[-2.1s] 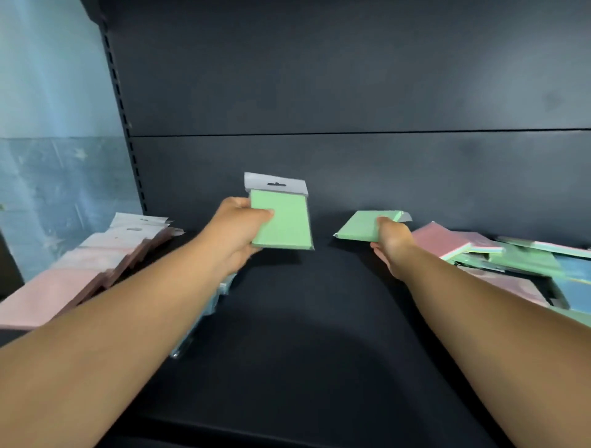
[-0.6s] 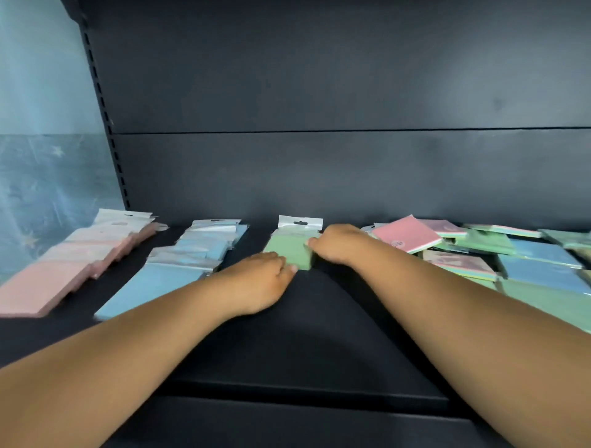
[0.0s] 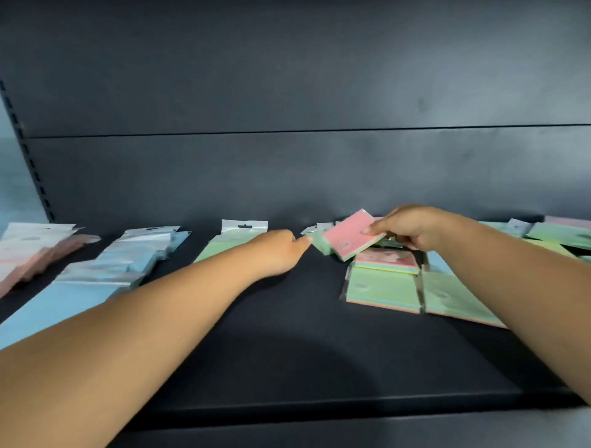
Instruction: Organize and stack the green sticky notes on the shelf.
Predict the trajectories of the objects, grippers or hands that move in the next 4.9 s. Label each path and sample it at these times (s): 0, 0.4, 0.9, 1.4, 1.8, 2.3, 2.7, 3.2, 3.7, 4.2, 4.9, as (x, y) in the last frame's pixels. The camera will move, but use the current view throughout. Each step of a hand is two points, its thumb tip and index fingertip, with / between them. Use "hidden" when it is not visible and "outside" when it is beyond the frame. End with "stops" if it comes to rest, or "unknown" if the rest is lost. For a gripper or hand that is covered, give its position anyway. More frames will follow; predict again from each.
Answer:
green sticky note pack with white hang tab: (319, 241) (319, 241) (316, 240) (301, 201) (297, 167) (214, 207) (230, 261) (218, 269) (223, 263) stops
green sticky note pack with white hang tab: hidden (348, 231) (346, 232) (342, 210) (339, 222) (326, 175) (297, 228) (245, 283) (211, 297) (197, 297) (197, 297)
pink sticky note pad in clear wrap: (354, 234) (425, 250) (434, 253) stops
pink sticky note pad in clear wrap: (377, 223) (377, 223) (377, 223) (378, 216) (357, 235) stops
left hand: (307, 233)/(291, 253) (332, 228)/(301, 229) (320, 222)/(305, 215) (311, 196)/(306, 181) (318, 181)/(305, 167) (203, 201)/(203, 199) (203, 248)/(198, 258) (187, 240)/(188, 258) (193, 302)/(202, 303) (378, 258)/(369, 255) (424, 247)/(399, 257)
right hand: (359, 236)/(374, 235) (431, 247)/(458, 248) (390, 207)/(404, 223) (361, 186)/(364, 203) (356, 198)/(357, 197) (341, 168)/(347, 164) (312, 223)/(312, 223) (251, 266)/(256, 268) (273, 265)/(292, 270) (397, 281)/(383, 258) (498, 241)/(522, 267)

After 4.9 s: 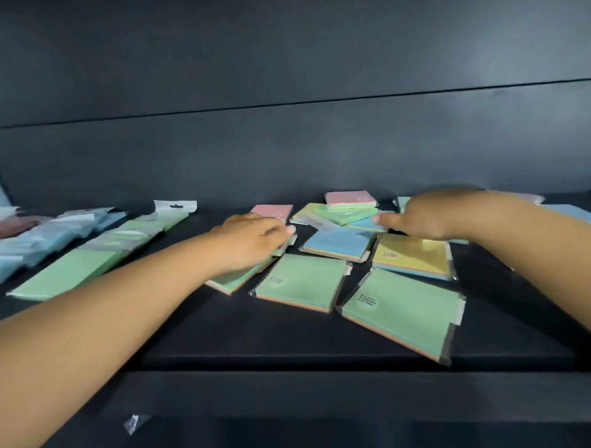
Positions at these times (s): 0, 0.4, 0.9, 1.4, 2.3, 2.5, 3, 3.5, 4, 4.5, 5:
green sticky note pack with white hang tab: (344, 214) (323, 214) (338, 194) (289, 208) (404, 172) (402, 175) (392, 165) (312, 157) (36, 265) (127, 256) (160, 233)
green sticky note pack with white hang tab: hidden hidden hidden (475, 209) (475, 209) (474, 210) (475, 179) (424, 163) (201, 232) (180, 217) (193, 209)
left hand: (291, 223)/(285, 234) (319, 238)/(308, 250) (322, 230)/(320, 239) (280, 182)/(297, 184) (431, 164)/(433, 152) (429, 166)/(434, 157) (422, 152)/(420, 146) (327, 146)/(326, 143) outside (73, 249)/(61, 259) (112, 222)/(106, 229)
right hand: (368, 217)/(401, 244) (332, 218)/(333, 213) (334, 193)/(335, 188) (309, 162)/(294, 204) (481, 197)/(514, 208) (465, 205)/(506, 213) (480, 171)/(485, 171) (443, 158)/(436, 153) (215, 229)/(200, 224) (180, 215)/(178, 205) (194, 207)/(185, 200)

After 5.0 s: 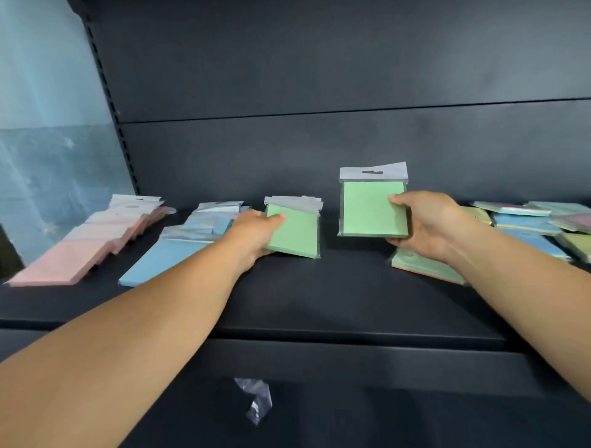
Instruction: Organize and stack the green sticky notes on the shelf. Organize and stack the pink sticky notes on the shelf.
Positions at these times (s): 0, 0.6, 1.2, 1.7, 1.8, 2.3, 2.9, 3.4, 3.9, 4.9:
green sticky note pack with white hang tab: (293, 229) (287, 239) (291, 217) stops
green sticky note pack with white hang tab: (374, 205) (334, 241) (279, 266) (263, 265) stops
pink sticky note pad in clear wrap: (577, 223) (577, 223) (577, 223) (577, 223) (577, 223) (577, 223) (577, 223) outside (580, 233) (580, 233)
left hand: (285, 215)/(285, 221) (263, 213)/(260, 232) (253, 247)/(255, 229) (412, 263)/(377, 267) (482, 284)/(426, 286) outside outside outside outside/(570, 210) outside
right hand: (385, 202)/(380, 195) (340, 229)/(331, 216) (303, 248)/(324, 254) (558, 253)/outside outside outside outside outside outside outside

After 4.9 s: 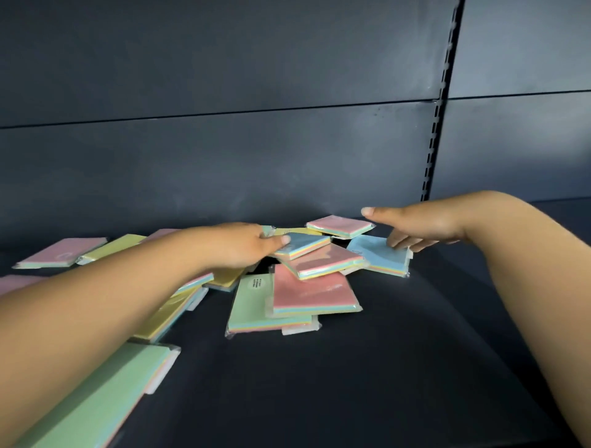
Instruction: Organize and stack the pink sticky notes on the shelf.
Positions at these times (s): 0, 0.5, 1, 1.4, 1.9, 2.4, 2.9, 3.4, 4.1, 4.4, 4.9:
pink sticky note pad in clear wrap: (196, 280) (196, 280) (196, 280) (196, 280) (196, 280) (177, 276) (36, 217) outside (82, 226) (66, 230) (4, 256)
pink sticky note pad in clear wrap: (14, 284) (14, 284) (14, 284) (14, 284) (14, 284) (21, 290) outside outside (20, 247) (37, 245) (33, 249)
blue sticky note pad in clear wrap: (300, 244) (276, 251) stops
left hand: (290, 233)/(263, 253) (210, 255)/(215, 252) outside outside outside (7, 287)/outside outside outside outside (2, 248)/outside outside
right hand: (361, 210)/(376, 232) (276, 226)/(291, 239) outside/(20, 350) outside/(60, 354) (138, 274)/(177, 297) (137, 286)/(186, 282) outside/(0, 216) outside (64, 228)/(76, 221) (49, 226)/(61, 223) outside

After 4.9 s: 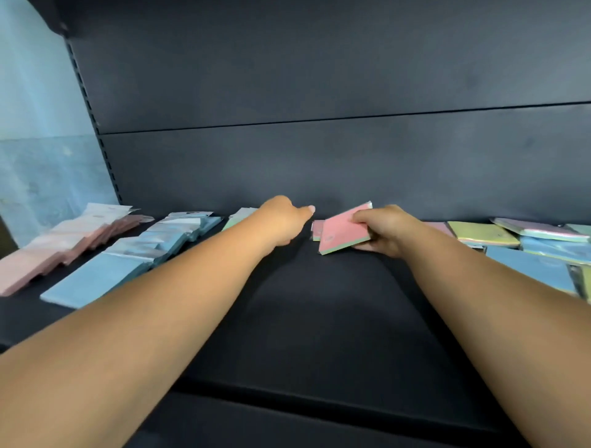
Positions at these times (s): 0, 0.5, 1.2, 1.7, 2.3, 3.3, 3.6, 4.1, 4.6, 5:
pink sticky note pad in clear wrap: (345, 229) (325, 244) stops
pink sticky note pad in clear wrap: (439, 228) (437, 231) (434, 236) (431, 223) outside outside outside outside (431, 422) (335, 276)
pink sticky note pad in clear wrap: outside outside outside outside outside outside outside outside outside (486, 245)
left hand: (309, 204)/(300, 226) (312, 281)/(304, 278) (425, 222)/(390, 225) (425, 228)/(400, 215) outside outside outside outside (352, 354)/(366, 328) (314, 260)/(320, 245)
right hand: (349, 222)/(351, 219) (339, 239)/(362, 246) (547, 223)/(573, 249) outside/(584, 234) outside outside outside outside outside (499, 215)/(516, 208)

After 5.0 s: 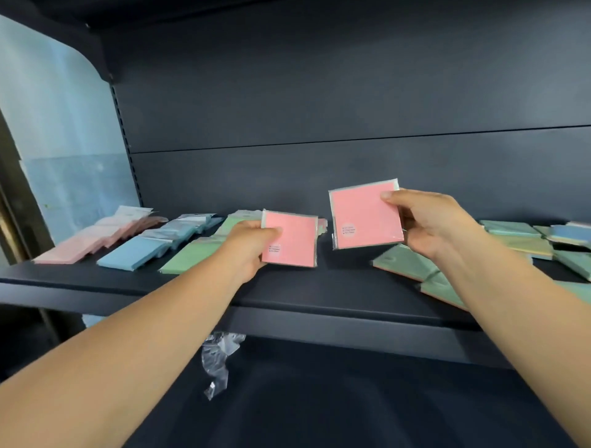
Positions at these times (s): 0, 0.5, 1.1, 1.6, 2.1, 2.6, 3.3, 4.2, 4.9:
pink sticky note pad in clear wrap: (366, 214) (358, 216) (303, 242) (298, 247) (290, 245) stops
pink sticky note pad in clear wrap: outside outside outside outside outside outside outside outside (577, 204)
left hand: (279, 232)/(284, 223) (283, 226)/(275, 230) (271, 276)/(272, 261) (265, 287)/(254, 303) (375, 311)/(380, 284) outside outside (586, 188)/(587, 183) (564, 197)/(566, 195)
right hand: (377, 199)/(381, 194) (369, 200)/(369, 196) (309, 232)/(308, 229) (309, 233)/(317, 251) (425, 288)/(436, 265) outside outside outside outside

